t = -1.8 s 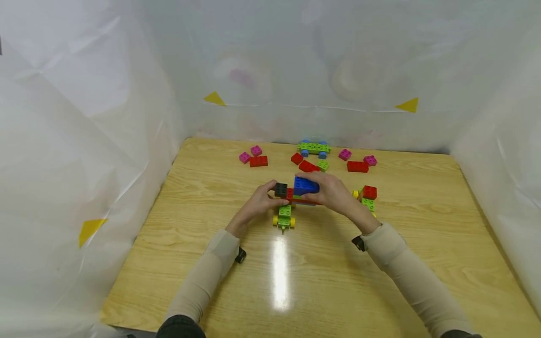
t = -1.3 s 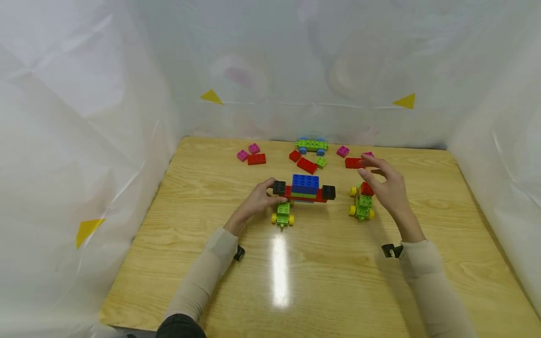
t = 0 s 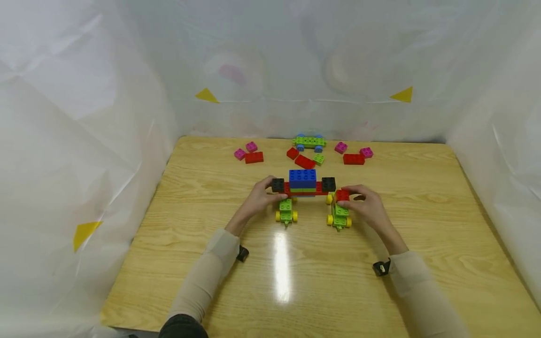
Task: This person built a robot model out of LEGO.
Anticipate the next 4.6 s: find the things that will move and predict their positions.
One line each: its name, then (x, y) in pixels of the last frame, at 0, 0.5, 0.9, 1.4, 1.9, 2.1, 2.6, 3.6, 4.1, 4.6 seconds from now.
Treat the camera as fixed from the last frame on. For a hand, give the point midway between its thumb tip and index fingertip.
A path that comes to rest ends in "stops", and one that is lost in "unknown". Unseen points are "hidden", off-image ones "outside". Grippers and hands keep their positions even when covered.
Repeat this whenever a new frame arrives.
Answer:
LEGO robot body with black ends and wheeled leg: (300, 193) (306, 195) (308, 195) (310, 196) stops
blue LEGO brick: (303, 177) (310, 180) (312, 180) stops
green LEGO car base with yellow wheels and red brick: (340, 209) (328, 213) stops
left hand: (288, 189) (293, 191) (295, 191) (297, 191) (296, 192) (296, 192) (296, 193) (296, 192) (296, 192) (270, 165)
right hand: (344, 195) (331, 197) (330, 196) (331, 193) (336, 189) (335, 190) (335, 192) stops

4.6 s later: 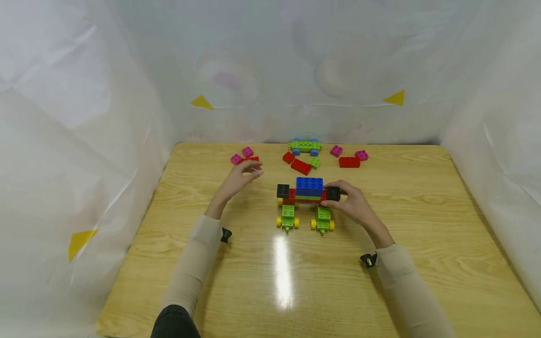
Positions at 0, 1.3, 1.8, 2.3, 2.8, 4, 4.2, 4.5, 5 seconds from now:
long red LEGO brick: (251, 161) (252, 164) (251, 165) (258, 163) (272, 166) (296, 178) stops
left hand: (265, 170) (252, 165) (251, 166) (260, 164) (274, 166) (299, 179) stops

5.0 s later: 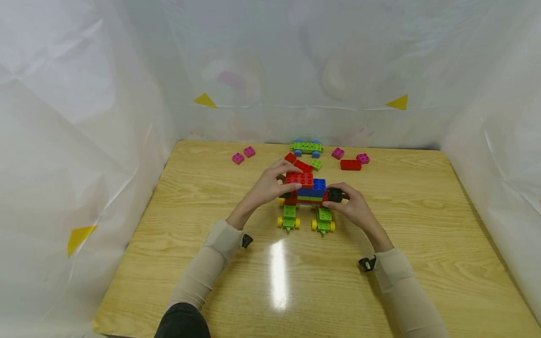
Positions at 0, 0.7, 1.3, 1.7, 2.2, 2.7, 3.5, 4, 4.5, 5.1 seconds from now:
long red LEGO brick: (351, 164) (351, 164) (351, 164) (351, 164) (350, 164) (351, 166) (353, 167) (350, 166) (336, 174) (329, 180)
right hand: (328, 196) (328, 195) (335, 192) (359, 170) (358, 161) (355, 166) (356, 166) (355, 165) (340, 175) (333, 181)

